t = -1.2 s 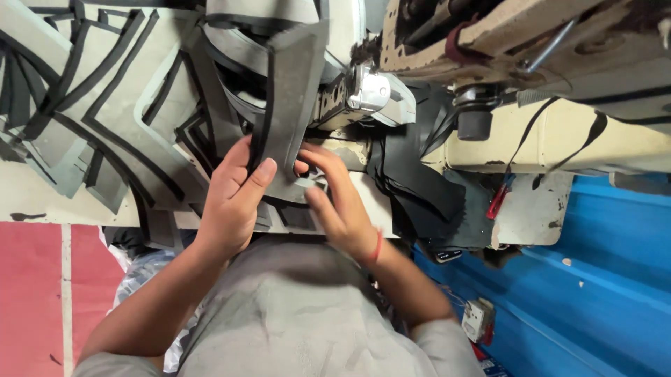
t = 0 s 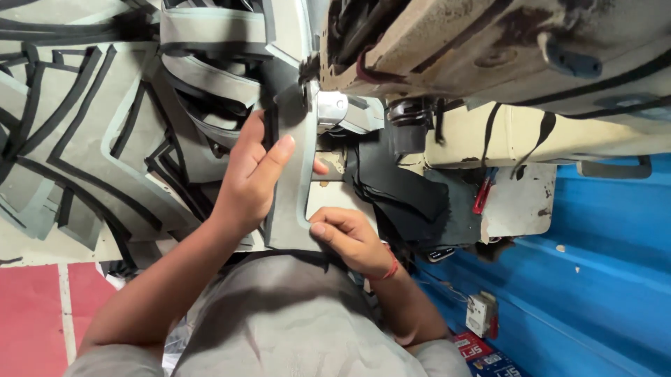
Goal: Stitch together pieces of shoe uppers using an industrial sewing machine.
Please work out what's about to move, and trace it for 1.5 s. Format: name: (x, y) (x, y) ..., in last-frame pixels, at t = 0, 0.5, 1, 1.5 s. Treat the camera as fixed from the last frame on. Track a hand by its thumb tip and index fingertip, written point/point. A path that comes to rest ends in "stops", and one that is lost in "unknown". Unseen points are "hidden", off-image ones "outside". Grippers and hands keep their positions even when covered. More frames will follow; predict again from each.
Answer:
gray L-shaped shoe upper piece with black trim: (290, 183) (301, 140) (296, 100) (288, 69)
left hand: (289, 140)/(294, 113) (295, 176)/(290, 151) (287, 105)/(275, 102) (274, 144)/(277, 132)
right hand: (316, 228)/(315, 239) (341, 169)/(342, 177) (317, 140)/(306, 139) (313, 140)/(306, 146)

